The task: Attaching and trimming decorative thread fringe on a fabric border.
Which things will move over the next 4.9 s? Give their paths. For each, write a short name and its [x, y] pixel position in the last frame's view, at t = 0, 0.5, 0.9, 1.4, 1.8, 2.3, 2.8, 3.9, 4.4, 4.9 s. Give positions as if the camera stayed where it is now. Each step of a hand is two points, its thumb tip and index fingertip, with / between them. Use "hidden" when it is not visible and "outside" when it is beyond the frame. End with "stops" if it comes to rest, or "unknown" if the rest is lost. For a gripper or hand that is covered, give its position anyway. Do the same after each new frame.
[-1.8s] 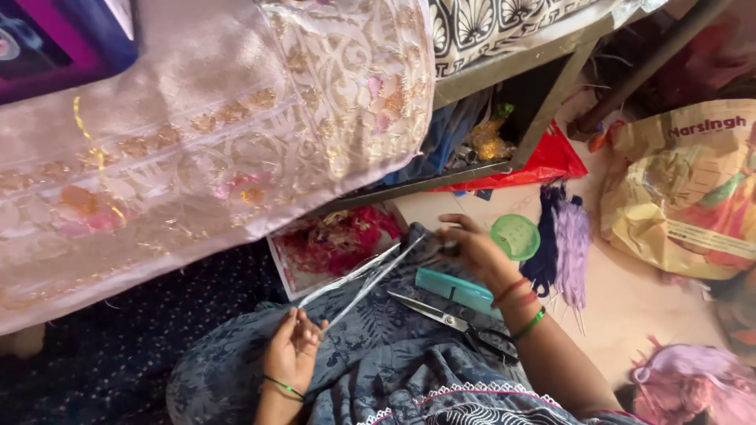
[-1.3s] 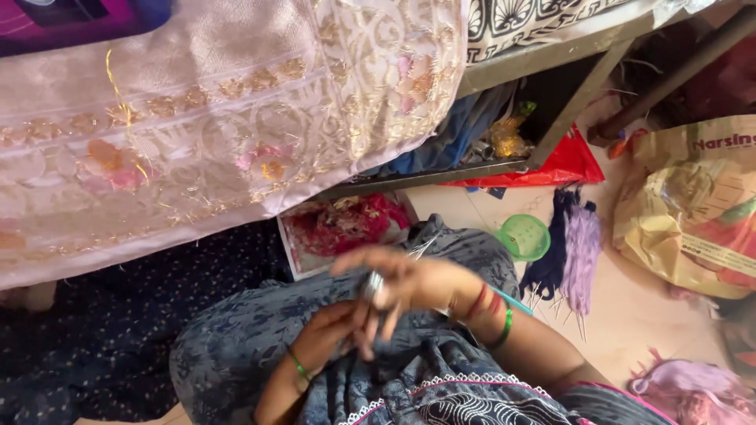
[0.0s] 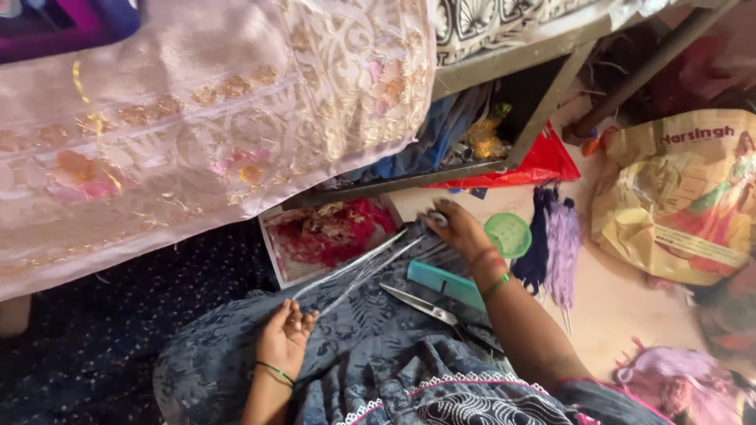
silver thread bundle: [358, 269] [362, 268] [356, 273] [345, 271] [383, 284] [358, 267] [400, 267] [388, 261] [359, 259] [350, 249]
small dark thread spool: [437, 220] [344, 363] [411, 199] [402, 264] [372, 291] [441, 237] [373, 305] [388, 308] [425, 227] [438, 201]
left hand: [287, 303]/[295, 310] [302, 287]/[312, 292] [297, 304]/[309, 315] [282, 293]/[293, 299] [344, 322]/[354, 333] [287, 297]/[297, 306] [346, 320]/[362, 324] [366, 320]/[374, 320] [313, 294]/[321, 306] [283, 289]/[289, 299]
right hand: [439, 201]/[434, 199] [349, 343]/[322, 325] [410, 204]/[403, 194] [406, 254]/[394, 243] [381, 298]/[350, 279] [442, 226]/[440, 219] [379, 304]/[344, 283] [383, 312]/[354, 306] [437, 201]/[413, 205] [443, 190]/[441, 186]

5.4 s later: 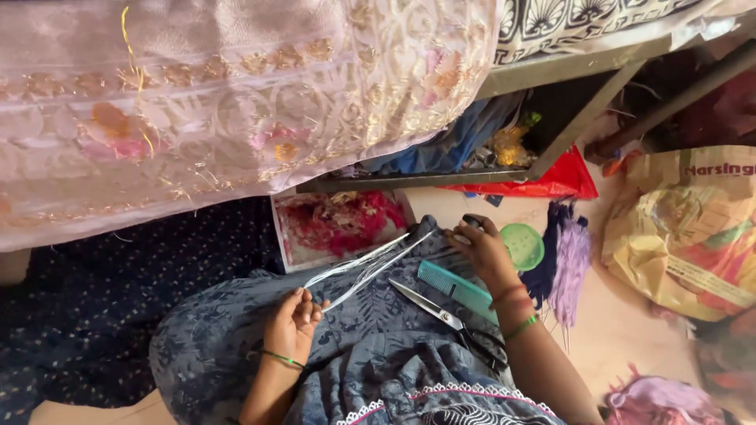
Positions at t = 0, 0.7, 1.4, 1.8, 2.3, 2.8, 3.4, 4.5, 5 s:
silver thread bundle: [366, 266] [376, 277] [377, 263] [410, 277] [369, 258] [371, 258] [374, 247] [390, 268] [394, 261]
small dark thread spool: [470, 226] [428, 236] [376, 317] [410, 306] [483, 209] [342, 233] stops
black-handled scissors: [448, 318] [448, 318] [448, 318] [448, 318] [448, 318] [448, 318] [453, 298] [423, 303] [437, 307]
left hand: [297, 290]/[305, 298] [323, 303]/[335, 315] [314, 290]/[319, 292] [361, 328]/[371, 337] [309, 283]/[314, 289] [308, 280]/[315, 289] [310, 262]/[317, 268] [378, 291]/[392, 286] [385, 291]/[397, 305]
right hand: [461, 223]/[462, 214] [429, 220]/[412, 207] [386, 328]/[365, 302] [415, 318]/[384, 295] [482, 197]/[479, 197] [448, 195]/[438, 188] [492, 348]/[490, 319] [505, 354]/[488, 298] [513, 360]/[507, 323]

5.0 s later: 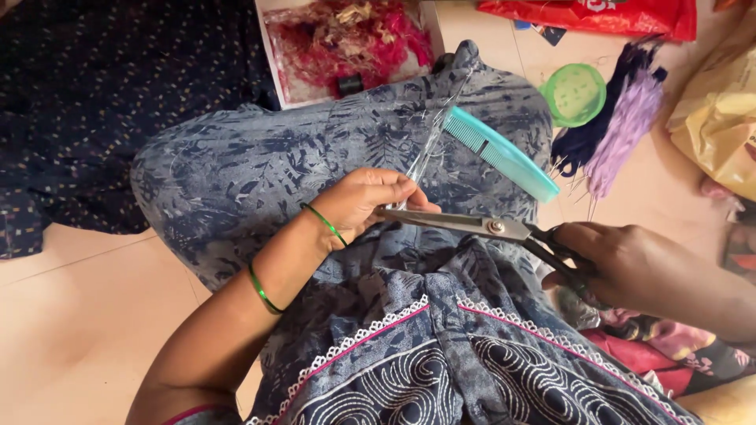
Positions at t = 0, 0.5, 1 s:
silver thread bundle: [428, 148] [408, 112] [424, 114]
black-handled scissors: [495, 227] [575, 174] [510, 142]
left hand: [409, 184]/[422, 204] [361, 142]/[378, 157] [376, 142]/[392, 156]
right hand: [550, 288]/[553, 245] [562, 241]/[605, 214] [487, 198]/[535, 186]

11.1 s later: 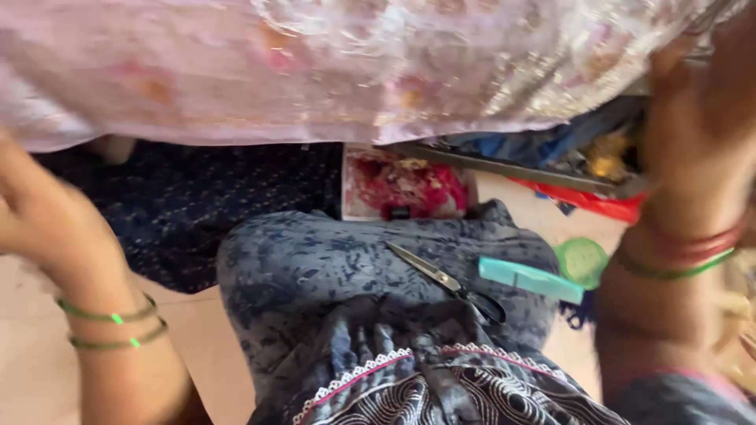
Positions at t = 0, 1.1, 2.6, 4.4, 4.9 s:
left hand: [27, 151]/[50, 164] [368, 216]/[372, 210] [485, 293]/[485, 284] unknown
right hand: [657, 96]/[690, 58] [537, 327]/[539, 333] [576, 261]/[575, 253] unknown

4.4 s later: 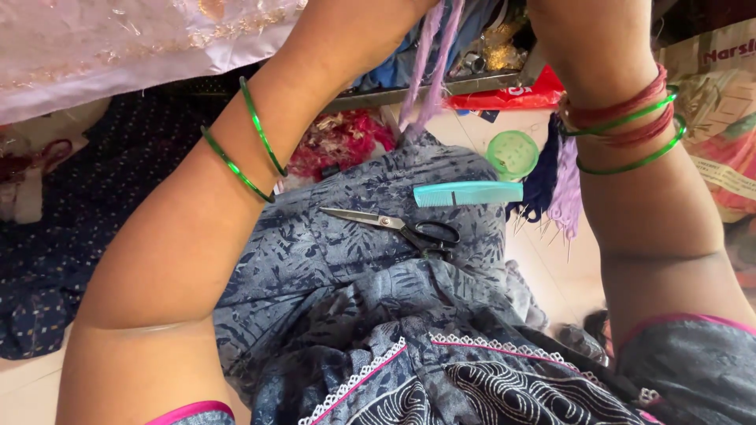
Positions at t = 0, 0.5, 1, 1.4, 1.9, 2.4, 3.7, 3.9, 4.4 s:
turquoise comb: [468, 194] [468, 194] [579, 129] [498, 168] [523, 122] [509, 133] [440, 182] [480, 156] [481, 168]
lavender thread bunch with needle: hidden hidden [440, 116] [466, 176] [431, 183] [431, 188] [416, 202] stops

